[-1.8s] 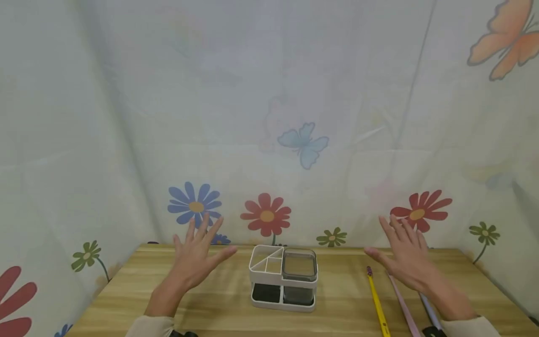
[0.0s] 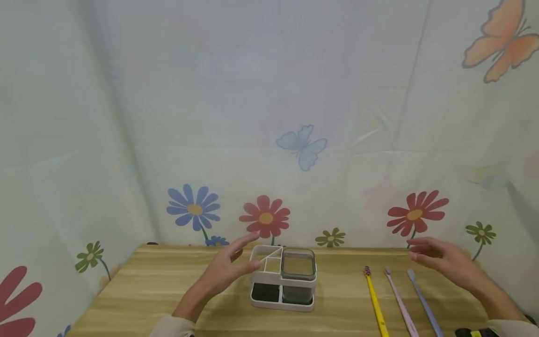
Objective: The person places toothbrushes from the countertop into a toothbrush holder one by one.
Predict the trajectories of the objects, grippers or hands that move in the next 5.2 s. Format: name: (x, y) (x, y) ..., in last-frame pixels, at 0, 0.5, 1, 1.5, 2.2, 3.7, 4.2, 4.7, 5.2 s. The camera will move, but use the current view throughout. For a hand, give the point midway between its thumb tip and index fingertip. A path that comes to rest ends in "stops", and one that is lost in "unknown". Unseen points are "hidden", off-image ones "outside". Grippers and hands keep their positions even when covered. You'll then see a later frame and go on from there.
lavender-blue toothbrush: (425, 305) (425, 305) (425, 305) (427, 309) (423, 300) (358, 237) (324, 230) (293, 228) (281, 234)
left hand: (254, 245) (258, 250) (259, 254) stops
right hand: (399, 247) (407, 265) (405, 279) (402, 282) (401, 273) (352, 212) (320, 207) (292, 206) (277, 213)

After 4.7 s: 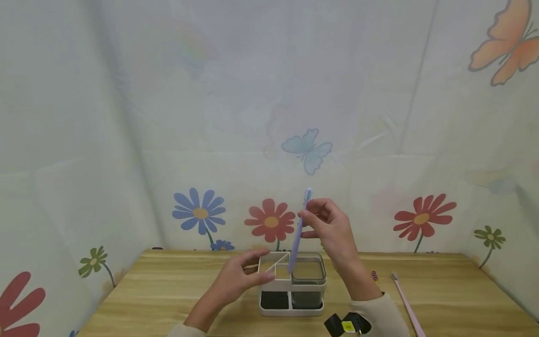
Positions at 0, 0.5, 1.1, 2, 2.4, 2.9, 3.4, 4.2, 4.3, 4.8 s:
lavender-blue toothbrush: (299, 230) (286, 237) (283, 250) (280, 266) stops
right hand: (298, 209) (283, 216) (278, 230) (271, 244) (271, 245) (270, 247) (275, 242) (324, 239) (330, 241) (355, 246)

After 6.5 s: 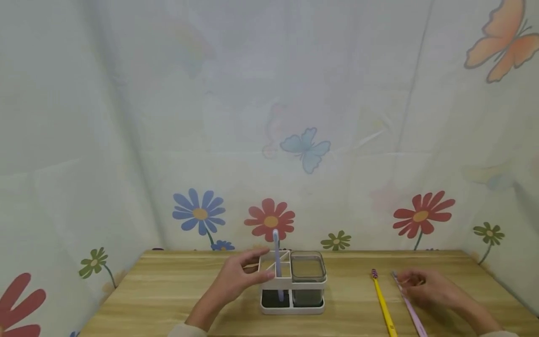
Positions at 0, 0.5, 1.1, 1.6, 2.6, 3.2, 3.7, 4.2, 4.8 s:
pink toothbrush: (409, 306) (416, 307) (418, 309) (416, 299) (374, 259) (344, 244) (322, 236) (302, 236) (293, 239)
right hand: (392, 282) (391, 286) (393, 285) (392, 270) (360, 232) (334, 221) (315, 215) (298, 219) (291, 223)

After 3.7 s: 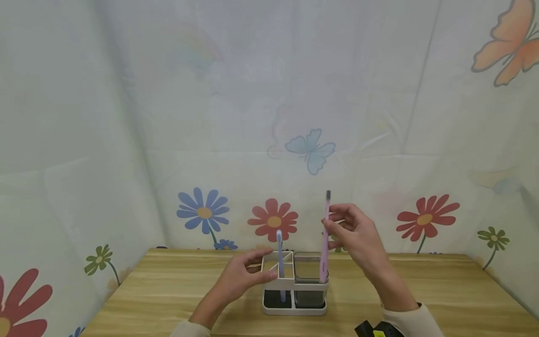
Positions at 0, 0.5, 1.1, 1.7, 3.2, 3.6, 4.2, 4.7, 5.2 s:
pink toothbrush: (326, 237) (306, 236) (297, 239) (290, 259) (288, 268) stops
right hand: (319, 216) (302, 220) (295, 224) (283, 240) (281, 249) (290, 242) (327, 228) (353, 242) (366, 263)

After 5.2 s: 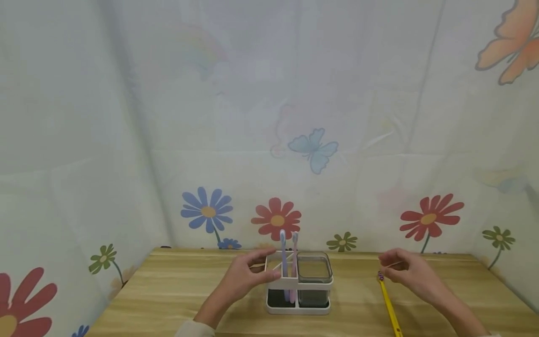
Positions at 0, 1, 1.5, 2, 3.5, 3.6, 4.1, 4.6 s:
yellow toothbrush: (390, 308) (390, 308) (393, 311) (398, 309) (395, 287) (392, 283) (380, 266) (358, 250)
right hand: (370, 262) (375, 284) (373, 292) (375, 294) (375, 270) (373, 265) (365, 248) (346, 234)

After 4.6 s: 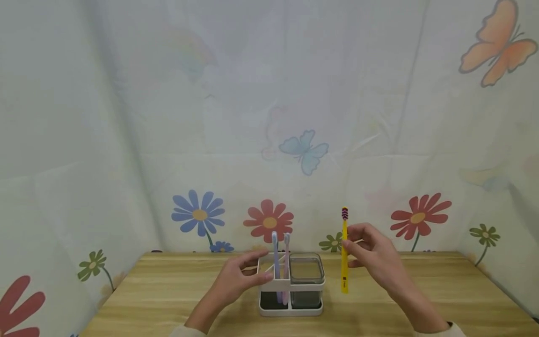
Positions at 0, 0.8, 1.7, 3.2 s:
yellow toothbrush: (344, 250) (303, 238) (286, 265) (285, 273)
right hand: (336, 234) (299, 226) (286, 237) (282, 251)

